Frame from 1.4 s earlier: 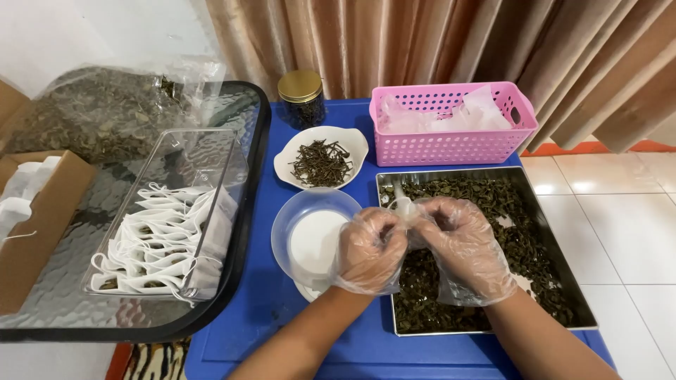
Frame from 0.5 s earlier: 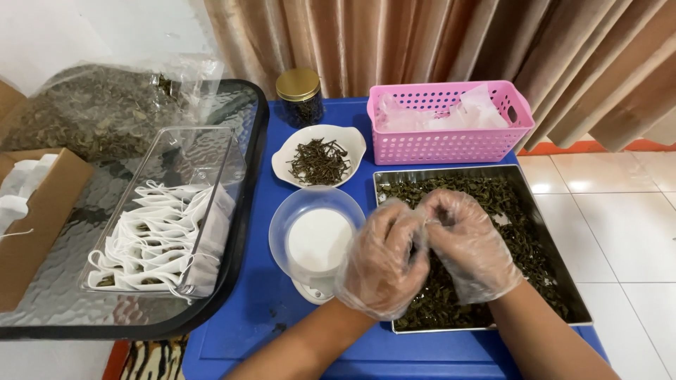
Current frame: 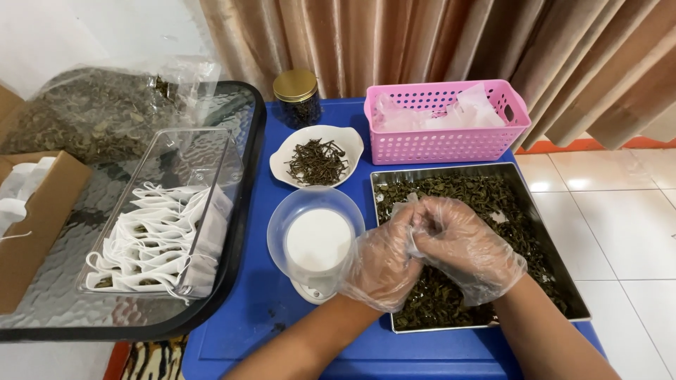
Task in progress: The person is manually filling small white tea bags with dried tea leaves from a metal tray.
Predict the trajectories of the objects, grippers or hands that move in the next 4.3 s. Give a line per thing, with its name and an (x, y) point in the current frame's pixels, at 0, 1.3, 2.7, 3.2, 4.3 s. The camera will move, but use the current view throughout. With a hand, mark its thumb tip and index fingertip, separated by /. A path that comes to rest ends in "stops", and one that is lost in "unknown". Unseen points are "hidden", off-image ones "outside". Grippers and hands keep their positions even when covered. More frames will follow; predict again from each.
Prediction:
left hand: (408, 240)/(410, 207) (428, 246)/(425, 231) (426, 248)/(417, 228) (424, 244)/(418, 225) (431, 246)/(416, 208)
right hand: (408, 235)/(403, 236) (441, 251)/(435, 249) (428, 234)/(425, 225) (430, 220)/(430, 212) (423, 229)/(418, 226)

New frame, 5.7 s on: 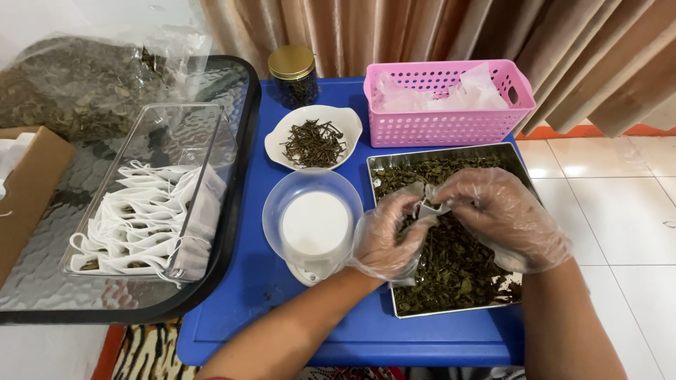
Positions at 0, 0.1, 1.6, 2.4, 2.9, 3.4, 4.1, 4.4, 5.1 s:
left hand: (426, 218)/(420, 192) (403, 218)/(418, 196) (419, 213)/(420, 210) (424, 215)/(420, 217) (413, 211)/(419, 210) (411, 215)/(416, 211) (411, 212)/(418, 205) (409, 214)/(415, 208) (407, 207)/(406, 214)
right hand: (443, 196)/(433, 200) (446, 197)/(432, 193) (440, 202)/(425, 190) (443, 202)/(439, 208) (428, 228)/(421, 231) (440, 216)/(430, 208) (442, 208)/(432, 195) (428, 223)/(416, 215) (435, 208)/(440, 206)

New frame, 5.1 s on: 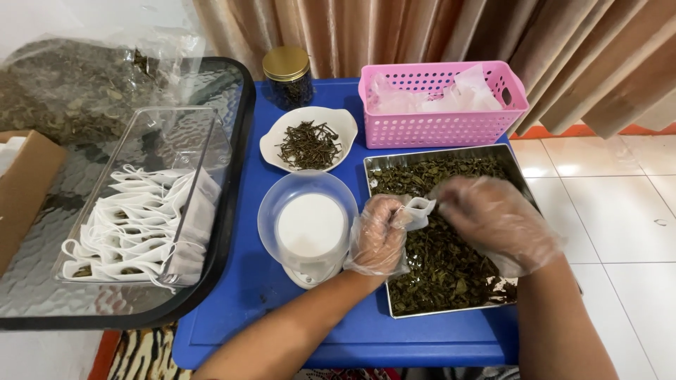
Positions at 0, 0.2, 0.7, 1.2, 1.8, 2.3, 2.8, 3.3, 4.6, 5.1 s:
small white tea bag: (417, 213) (418, 213) (420, 215) (422, 222) (418, 222) (419, 222) (420, 223) (413, 225) (419, 223) (418, 227)
left hand: (405, 208)/(403, 214) (405, 210)/(405, 215) (407, 224)/(409, 212) (404, 222)/(415, 216) (409, 216)/(416, 212) (411, 218)/(415, 214) (407, 216)/(416, 213) (398, 222)/(415, 215) (415, 216)/(412, 223) (421, 219)/(414, 224)
right hand: (432, 209)/(437, 207) (417, 244)/(423, 220) (463, 190)/(452, 177) (444, 211)/(432, 197) (443, 211)/(435, 202) (436, 212)/(425, 207) (437, 204)/(429, 200) (426, 235)/(413, 222) (437, 201)/(424, 214) (444, 215)/(428, 226)

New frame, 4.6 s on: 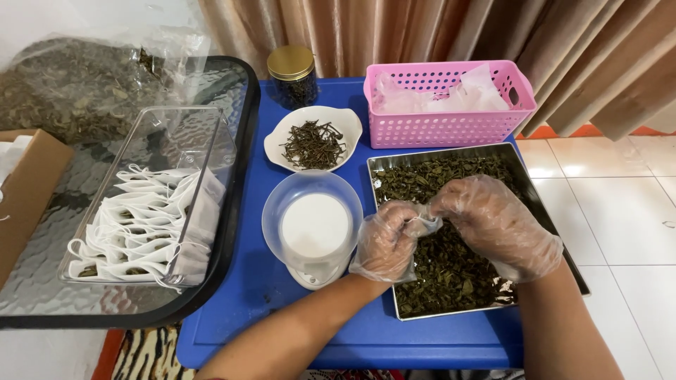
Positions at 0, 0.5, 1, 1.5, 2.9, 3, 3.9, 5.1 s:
right hand: (443, 202)/(430, 215) (450, 216)/(434, 227) (444, 211)/(437, 218) (445, 207)/(431, 212) (436, 216)/(420, 212) (441, 219)/(424, 219) (424, 235)/(424, 244) (426, 217)/(423, 225)

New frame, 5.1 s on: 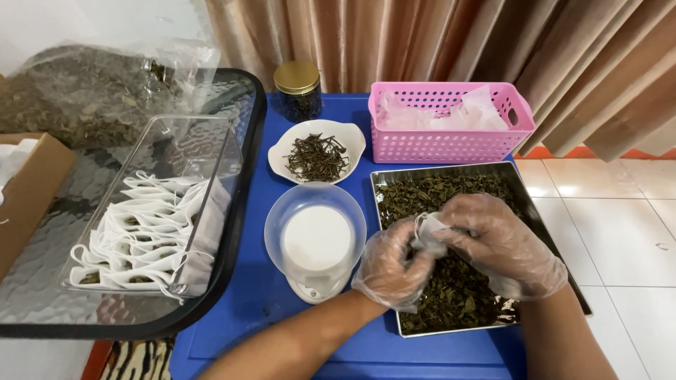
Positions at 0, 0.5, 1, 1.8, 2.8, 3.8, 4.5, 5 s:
small white tea bag: (429, 233) (424, 239) (417, 231) (423, 233) (424, 234) (420, 235) (416, 233) (414, 234)
left hand: (433, 240)/(432, 234) (451, 250)/(436, 236) (427, 237)/(418, 216) (426, 238)/(428, 217) (426, 237)/(430, 215) (424, 237)/(424, 215) (427, 237)/(425, 210) (431, 236)/(417, 210)
right hand: (430, 231)/(427, 239) (425, 236)/(437, 241) (439, 248)/(440, 234) (467, 202)/(466, 206) (447, 222)/(432, 210) (446, 220)/(439, 213) (431, 227)/(425, 217) (414, 241)/(412, 228)

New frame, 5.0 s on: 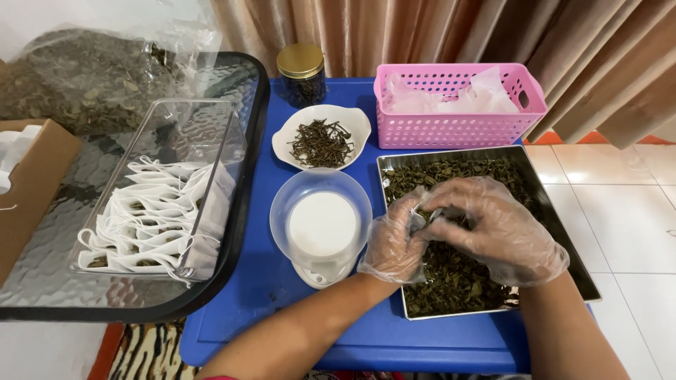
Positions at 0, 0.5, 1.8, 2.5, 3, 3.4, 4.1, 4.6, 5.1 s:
small white tea bag: (420, 220) (425, 216) (426, 215) (429, 207) (432, 217) (431, 219) (433, 216) (433, 222) (431, 223)
left hand: (438, 222)/(424, 196) (437, 227)/(428, 205) (439, 224)/(432, 207) (447, 224)/(436, 206) (436, 222)/(428, 213) (433, 224)/(429, 208) (440, 228)/(427, 204) (426, 232)/(429, 206) (441, 230)/(432, 201)
right hand: (421, 226)/(419, 213) (439, 200)/(428, 197) (462, 194)/(451, 186) (446, 196)/(440, 200) (445, 198)/(433, 205) (443, 221)/(431, 211) (456, 201)/(449, 193) (446, 224)/(436, 216) (439, 227)/(442, 233)

